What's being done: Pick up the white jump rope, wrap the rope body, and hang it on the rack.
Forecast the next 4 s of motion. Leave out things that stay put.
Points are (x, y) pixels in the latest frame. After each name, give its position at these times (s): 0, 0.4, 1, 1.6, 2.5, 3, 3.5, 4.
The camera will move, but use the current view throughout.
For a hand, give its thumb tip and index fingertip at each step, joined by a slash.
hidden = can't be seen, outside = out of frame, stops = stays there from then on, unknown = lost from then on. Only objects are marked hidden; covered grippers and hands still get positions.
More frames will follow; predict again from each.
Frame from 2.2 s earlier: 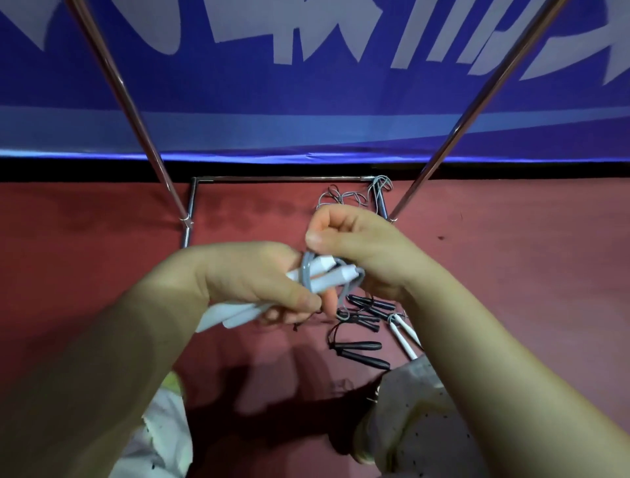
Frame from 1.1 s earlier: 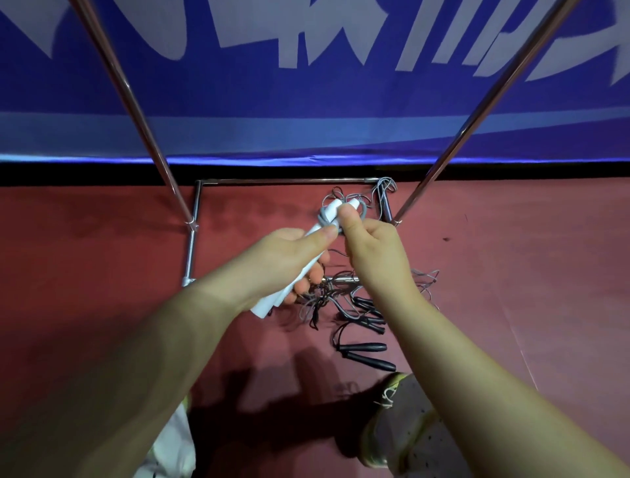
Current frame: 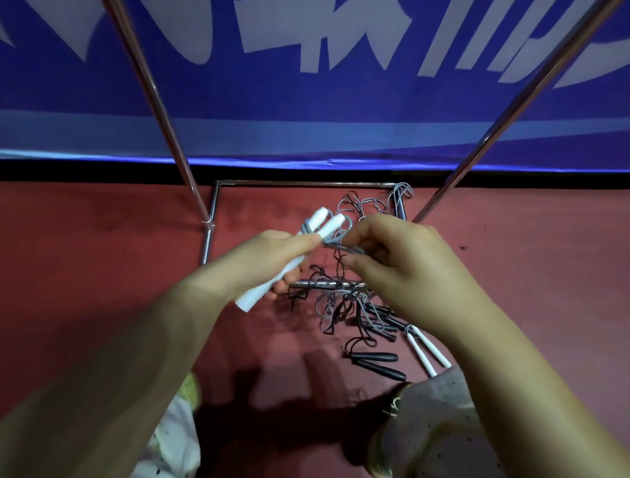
white-handled jump rope with thick gray cord: (298, 252) (339, 334) (319, 266) (330, 256) (351, 256) (373, 268) outside hidden
left hand: (323, 235)/(308, 263) (364, 349)/(339, 363) (336, 241)/(332, 284) (352, 243)/(338, 273) (335, 235)/(364, 307) (362, 250)/(362, 313) unknown
right hand: (341, 254)/(338, 246) (348, 296)/(360, 299) (357, 230)/(348, 260) (365, 217)/(362, 258) (376, 222)/(366, 243) (405, 232)/(388, 284) unknown

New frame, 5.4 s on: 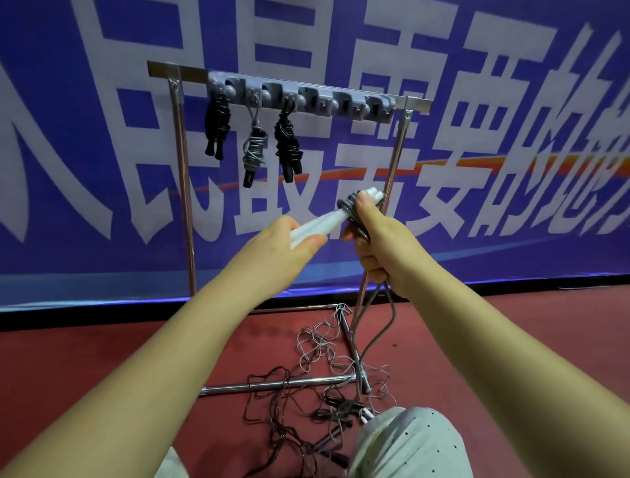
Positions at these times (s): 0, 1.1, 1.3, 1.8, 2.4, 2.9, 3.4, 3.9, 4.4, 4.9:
white-handled jump rope with thick gray cord: (333, 220) (337, 240) (327, 240) (324, 249) (304, 262) (298, 248) (305, 244) (312, 253) (309, 220) (312, 243)
left hand: (320, 231)/(300, 241) (332, 237)/(337, 293) (327, 246)/(306, 288) (317, 257)/(306, 270) (284, 254)/(314, 308) (288, 258)/(270, 289) (304, 280)/(278, 258) (288, 234)/(326, 289) (292, 223)/(283, 252) (310, 260)/(290, 251)
right hand: (353, 193)/(341, 241) (355, 209)/(356, 240) (345, 220)/(335, 256) (333, 222)/(328, 250) (320, 236)/(308, 241) (316, 239)/(326, 228) (318, 222)/(332, 211) (330, 231)/(339, 192) (335, 209)/(334, 244) (327, 231)/(324, 254)

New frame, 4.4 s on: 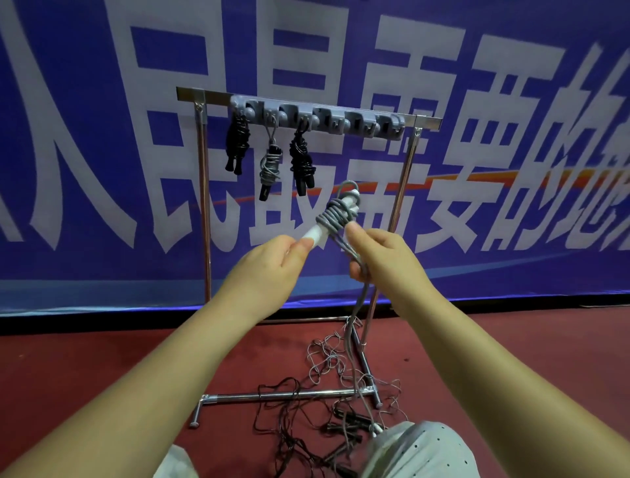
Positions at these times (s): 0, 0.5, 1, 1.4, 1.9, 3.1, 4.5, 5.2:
white-handled jump rope with thick gray cord: (321, 232) (323, 253) (316, 270) (320, 263) (323, 274) (311, 275) (308, 287) (306, 296)
left hand: (306, 234)/(297, 261) (321, 268)/(303, 259) (305, 266)/(332, 297) (310, 265)/(302, 286) (323, 298)/(306, 294) (308, 293)/(281, 283) (294, 293)/(276, 315) (278, 280)/(316, 344)
right hand: (345, 222)/(344, 254) (337, 242)/(335, 263) (330, 249)/(331, 279) (338, 259)/(332, 301) (319, 264)/(320, 294) (314, 260)/(297, 279) (317, 277)/(309, 323) (319, 281)/(322, 310)

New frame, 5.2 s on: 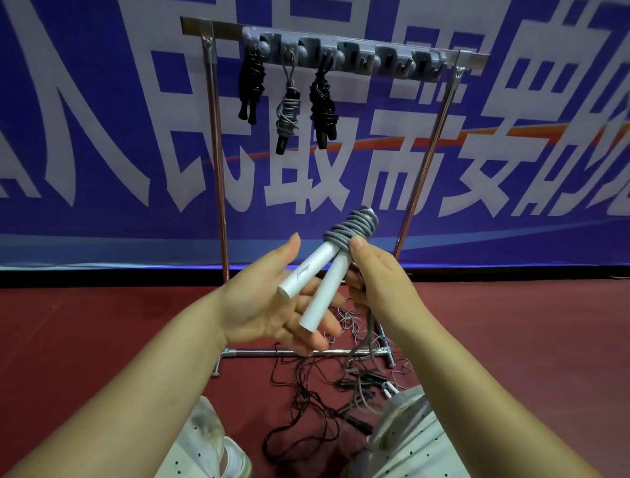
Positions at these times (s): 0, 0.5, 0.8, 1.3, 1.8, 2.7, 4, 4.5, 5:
white-handled jump rope with thick gray cord: (333, 255) (343, 250) (338, 258) (355, 255) (353, 236) (348, 254) (355, 263) (344, 262) (335, 253)
left hand: (302, 236)/(343, 308) (323, 255)/(317, 288) (326, 266)/(299, 274) (309, 235)/(368, 310) (336, 241)/(326, 285) (314, 227)/(334, 277) (344, 261)/(332, 302) (315, 240)/(349, 329) (313, 259)/(316, 284)
right hand: (348, 238)/(349, 271) (353, 240)/(353, 283) (339, 241)/(336, 290) (367, 251)/(360, 261) (359, 227)/(358, 265) (353, 243)/(354, 278) (347, 265)/(349, 281) (339, 243)/(327, 269) (341, 252)/(343, 300)

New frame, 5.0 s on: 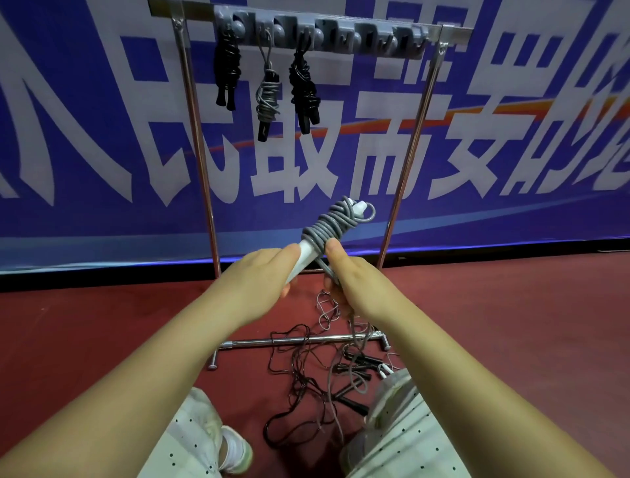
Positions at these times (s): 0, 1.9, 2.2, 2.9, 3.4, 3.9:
white-handled jump rope with thick gray cord: (318, 238) (318, 239) (327, 254) (321, 253) (315, 237) (323, 254)
left hand: (295, 244)/(301, 270) (314, 222)/(281, 280) (325, 271)/(292, 275) (306, 245)/(323, 303) (302, 236)/(305, 288) (317, 265)/(287, 284)
right hand: (324, 237)/(328, 285) (333, 238)/(318, 294) (325, 246)/(333, 294) (330, 240)/(337, 283) (352, 232)/(333, 291) (326, 245)/(319, 287)

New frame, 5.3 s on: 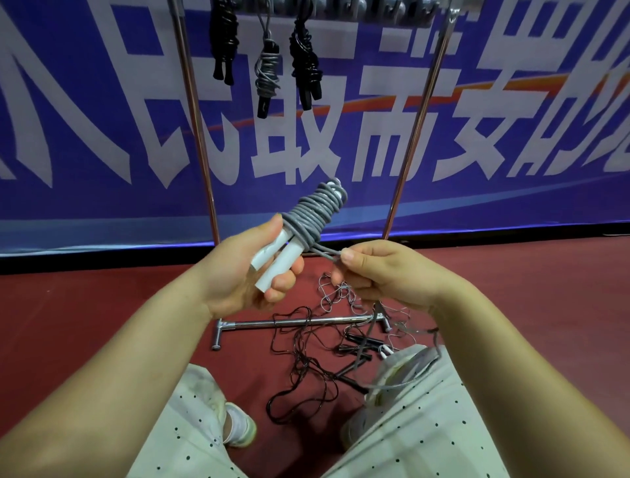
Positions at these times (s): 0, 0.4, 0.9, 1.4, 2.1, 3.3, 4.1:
white-handled jump rope with thick gray cord: (303, 229) (334, 242) (327, 260) (318, 264) (328, 267) (316, 285) (327, 301)
left hand: (287, 216)/(301, 270) (329, 254)/(308, 271) (308, 235)/(338, 306) (313, 250)/(319, 306) (335, 287)/(308, 289) (311, 284)/(286, 303) (325, 277)/(328, 344)
right hand: (336, 251)/(333, 284) (330, 233)/(344, 279) (328, 265)/(344, 285) (324, 264)/(333, 300) (322, 260)/(334, 287) (317, 263)/(314, 320) (329, 263)/(314, 305)

